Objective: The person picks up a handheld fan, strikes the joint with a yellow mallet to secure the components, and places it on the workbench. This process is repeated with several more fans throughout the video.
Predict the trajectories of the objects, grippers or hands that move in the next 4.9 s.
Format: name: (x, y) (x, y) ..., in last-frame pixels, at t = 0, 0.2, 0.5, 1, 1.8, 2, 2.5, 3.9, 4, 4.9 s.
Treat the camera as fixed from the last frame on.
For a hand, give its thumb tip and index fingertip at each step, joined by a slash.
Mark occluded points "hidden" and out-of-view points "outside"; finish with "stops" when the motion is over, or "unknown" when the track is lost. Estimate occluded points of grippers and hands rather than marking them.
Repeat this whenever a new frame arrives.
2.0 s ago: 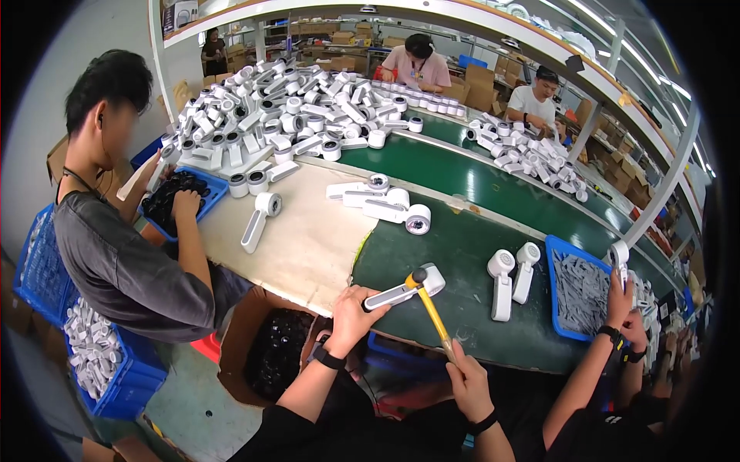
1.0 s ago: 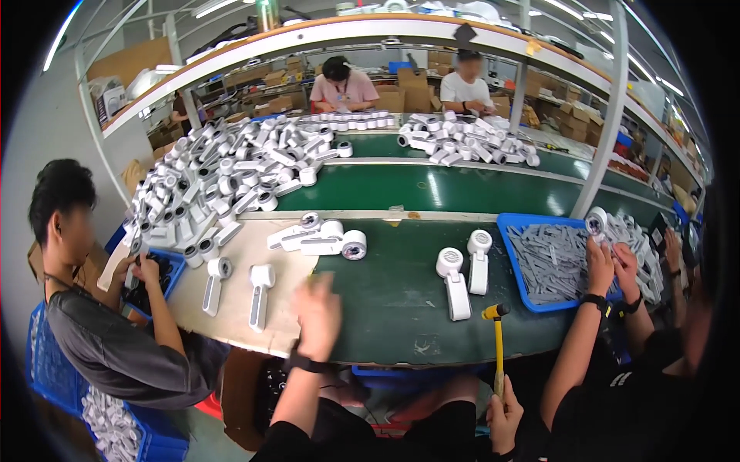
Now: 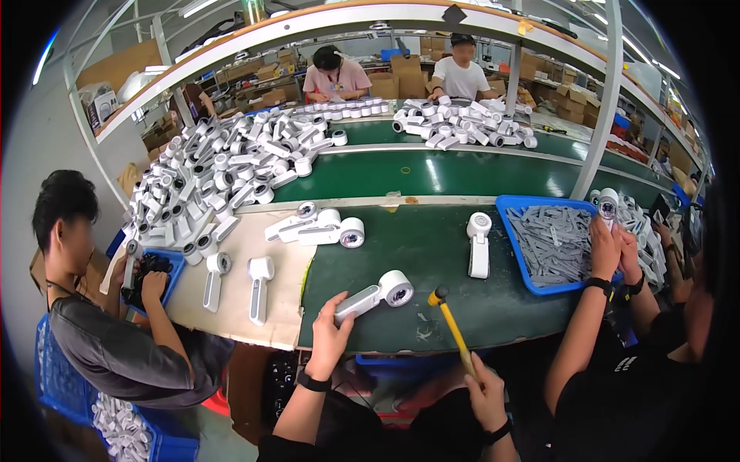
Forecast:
yellow mallet: (454, 330) (455, 326) (442, 371) (412, 310) (389, 320) (381, 334) (379, 339) (419, 319) (406, 323) (352, 349)
white handheld fan: (373, 297) (364, 299) (366, 297) (384, 301) (384, 300) (385, 301) (386, 302) (367, 307) (360, 309) (363, 303)
left hand: (352, 314)/(345, 297) (343, 323)/(333, 309) (345, 318)/(336, 308) (367, 320)/(359, 311) (366, 322)/(355, 313) (364, 324)/(353, 315) (366, 325)/(354, 317) (340, 316)/(347, 308) (344, 324)/(329, 309) (345, 330)/(334, 320)
right hand: (469, 378)/(475, 352) (468, 370)/(473, 347) (466, 409)/(467, 384) (439, 368)/(440, 339) (426, 375)/(423, 345) (425, 379)/(417, 351) (425, 381)/(415, 354) (448, 370)/(447, 343) (439, 371)/(437, 342) (400, 388)/(388, 363)

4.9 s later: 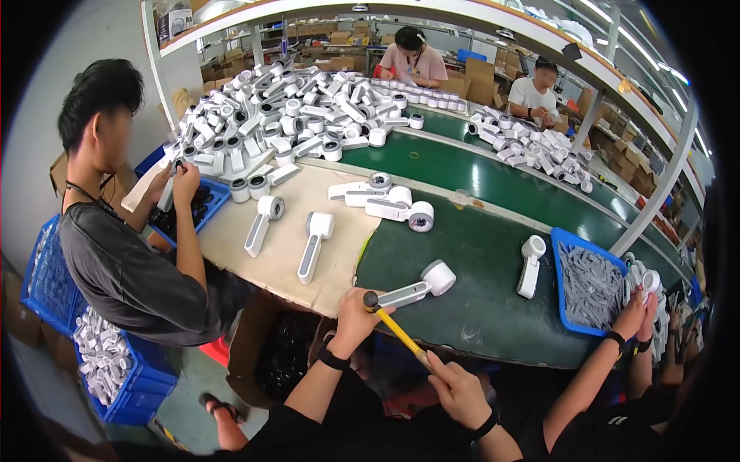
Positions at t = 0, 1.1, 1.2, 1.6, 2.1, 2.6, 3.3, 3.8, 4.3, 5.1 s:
yellow mallet: (399, 330) (488, 347) (494, 348) (483, 345) (468, 341) (470, 321) (490, 311) (465, 330) (452, 336) (450, 335)
white handheld fan: (419, 288) (334, 241) stops
white handheld fan: (531, 263) (531, 263) (531, 263) (524, 249) (468, 297) (454, 299) stops
left hand: (390, 310)/(382, 296) (399, 269)/(399, 251) (456, 278)/(459, 261) (506, 278)/(508, 250) (432, 301)/(434, 285) (428, 311)/(423, 298) (437, 311)/(428, 302) (437, 314)/(429, 304) (422, 320)/(416, 308) (421, 320)/(416, 307)
right hand: (433, 381)/(431, 354) (482, 395)/(496, 371) (487, 397)/(502, 374) unknown

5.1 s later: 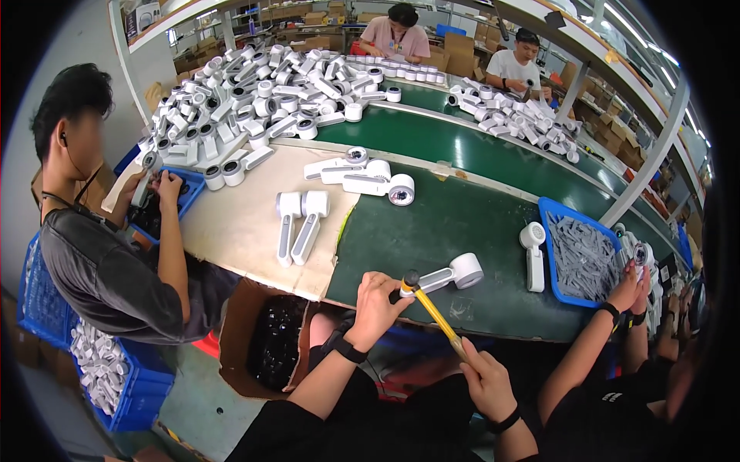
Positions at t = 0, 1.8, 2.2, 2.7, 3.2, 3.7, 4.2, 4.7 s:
yellow mallet: (437, 315) (450, 305) (448, 302) (454, 293) (465, 287) (454, 292) stops
white handheld fan: (445, 276) (413, 274) stops
left hand: (407, 300)/(401, 287) (388, 288)/(380, 274) (403, 280)/(396, 272) (398, 276)/(396, 272) (399, 276)/(396, 272) (401, 274)/(396, 270) (402, 288)/(394, 277) (403, 286)/(395, 277)
right hand: (466, 368)/(469, 338) (470, 364)/(477, 334) (464, 360)/(470, 333) (469, 349)/(477, 320) (468, 350)/(473, 322) (464, 352)/(471, 322) (466, 357)/(473, 328) (464, 359)/(470, 330)

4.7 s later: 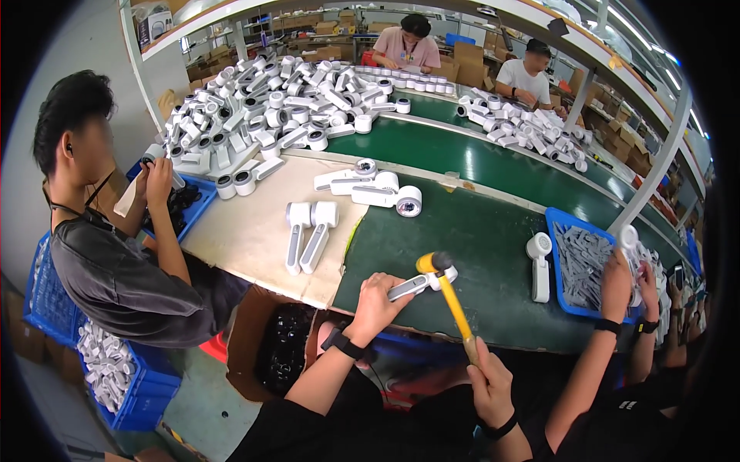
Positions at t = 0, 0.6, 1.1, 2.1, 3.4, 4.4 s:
yellow mallet: (454, 304) (438, 311) (424, 316) (450, 309) (474, 333) (457, 309)
white handheld fan: (422, 282) (422, 281) (418, 284) (417, 277) (336, 238) (336, 238)
white handheld fan: hidden hidden (476, 236) (476, 236) (461, 280) (449, 282)
left hand: (408, 296)/(401, 287) (410, 300)/(402, 287) (395, 308)/(385, 295) (396, 294)/(401, 276) (428, 289)/(426, 277) (421, 299)/(416, 286)
right hand: (466, 368)/(473, 339) (463, 363)/(466, 335) (451, 374)/(451, 344) (464, 363)/(472, 336) (476, 389)/(488, 363) (481, 359)/(484, 331)

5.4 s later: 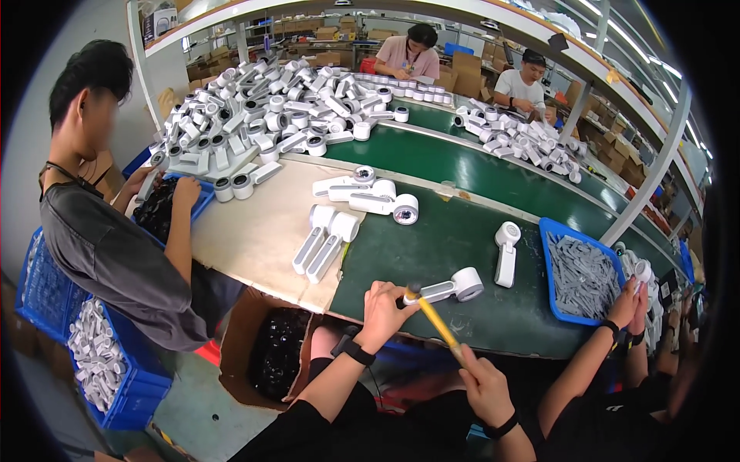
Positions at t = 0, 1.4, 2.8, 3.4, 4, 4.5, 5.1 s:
yellow mallet: (439, 325) (457, 315) (446, 310) (469, 322) (508, 348) (495, 349) (444, 316)
white handheld fan: (506, 251) (506, 251) (506, 251) (506, 251) (502, 249) (482, 265) (430, 285)
white handheld fan: (445, 289) (414, 288) (414, 286) (359, 247) (342, 233) stops
left hand: (416, 307)/(407, 295) (391, 298)/(381, 282) (391, 303)/(386, 292) (342, 271)/(337, 262) (501, 292)/(504, 276) (465, 298)/(466, 294) (407, 300)/(402, 290)
right hand: (463, 371)/(465, 343) (472, 372)/(479, 345) (464, 365)/(469, 337) (473, 378)/(484, 353) (498, 394)/(510, 376) (486, 398)/(500, 377) (463, 369)/(468, 341)

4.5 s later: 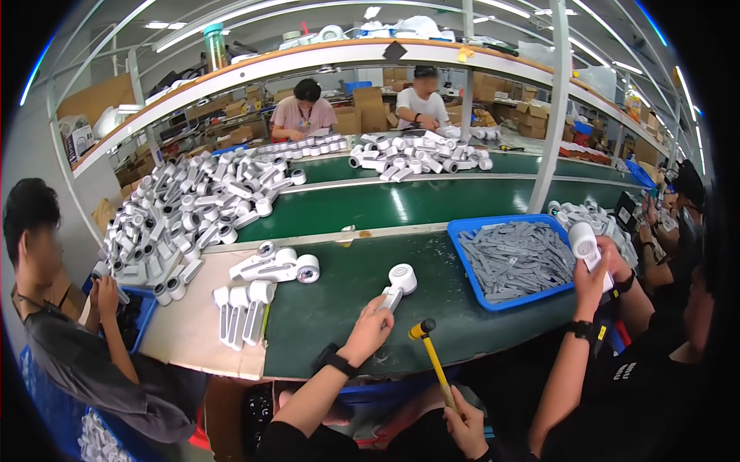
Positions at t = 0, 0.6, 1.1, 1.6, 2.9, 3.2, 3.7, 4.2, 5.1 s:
yellow mallet: (436, 363) (362, 352) (360, 343) (345, 353) (396, 337) (384, 346) (350, 350) (329, 362) (380, 351)
white handheld fan: (394, 292) (342, 329) (343, 329) (344, 327) (339, 333) (331, 336) (319, 338) (321, 336) (296, 319)
left hand: (389, 327)/(388, 324) (330, 348)/(322, 341) (335, 348)/(327, 343) (335, 349)/(325, 343) (332, 352)/(324, 341) (308, 347)/(321, 345) (312, 357)/(302, 349) (314, 358)/(303, 350) (299, 335)/(288, 330)
right hand: (446, 410)/(453, 387) (400, 393)/(392, 367) (400, 392)/(391, 366) (387, 397)/(378, 371) (420, 382)/(419, 357) (414, 391)/(411, 365) (387, 394)/(380, 369) (372, 404)/(361, 380) (407, 395)/(407, 368)

